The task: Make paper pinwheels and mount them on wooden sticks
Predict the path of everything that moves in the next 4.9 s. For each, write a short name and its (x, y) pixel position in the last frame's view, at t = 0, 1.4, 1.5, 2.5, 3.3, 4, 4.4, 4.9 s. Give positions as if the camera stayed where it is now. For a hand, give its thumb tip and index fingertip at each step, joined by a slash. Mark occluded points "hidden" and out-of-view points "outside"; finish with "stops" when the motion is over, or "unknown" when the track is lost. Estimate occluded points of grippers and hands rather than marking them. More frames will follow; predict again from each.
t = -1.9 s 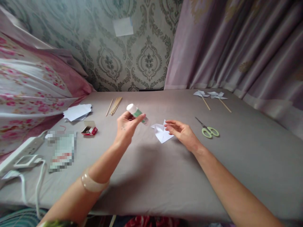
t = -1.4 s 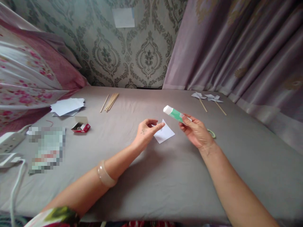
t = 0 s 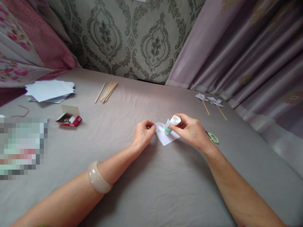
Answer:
green and white glue stick: (171, 124) (186, 128) (195, 125) (198, 123) (191, 124) stops
left hand: (155, 125)/(156, 127) (154, 130)/(157, 127) (154, 129)/(157, 127) (162, 132)/(161, 134) (163, 132)/(161, 134) (165, 134)/(163, 134) stops
right hand: (169, 126)/(171, 120) (189, 125)/(192, 124) (200, 122)/(202, 125) (191, 126)/(194, 122) (185, 131)/(188, 130) (175, 137)/(169, 134) stops

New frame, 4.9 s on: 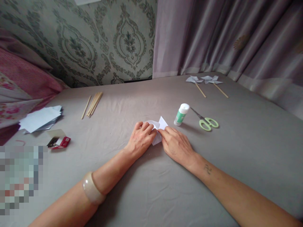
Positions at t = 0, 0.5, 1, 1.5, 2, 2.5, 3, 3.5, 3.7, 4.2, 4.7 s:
green and white glue stick: (181, 115) (181, 115) (181, 115) (181, 115) (181, 115) (183, 114) (164, 126) (159, 127) (157, 127) (157, 125) (162, 124)
right hand: (163, 135)/(158, 133) (163, 134)/(159, 134) (163, 132)/(158, 134) (163, 132)/(157, 132) (185, 124)/(189, 129) (175, 120)/(177, 116) (170, 125)/(164, 123) (164, 126)/(160, 128) (163, 125)/(160, 128) (162, 123)/(161, 126) (163, 124)/(163, 122)

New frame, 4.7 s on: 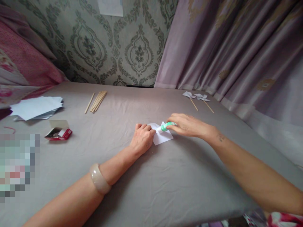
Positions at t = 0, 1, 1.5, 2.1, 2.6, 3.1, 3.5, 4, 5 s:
green and white glue stick: (167, 126) (187, 121) stops
left hand: (153, 134)/(154, 137) (150, 133)/(155, 131) (153, 133)/(155, 131) (152, 131)/(154, 129) (151, 130)/(153, 129) (153, 133)/(156, 131) (152, 134)/(156, 132) (153, 134)/(157, 133) (153, 134)/(158, 133)
right hand: (167, 126)/(166, 126) (179, 126)/(181, 124) (178, 128)/(181, 126) (162, 144)/(160, 140) (159, 145)/(159, 145) (161, 143)/(158, 144) (162, 141)/(159, 142) (163, 136)/(162, 139) (164, 133)/(163, 136)

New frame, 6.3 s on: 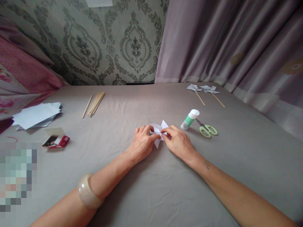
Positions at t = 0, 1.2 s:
left hand: (152, 138)/(161, 137) (161, 144)/(158, 144)

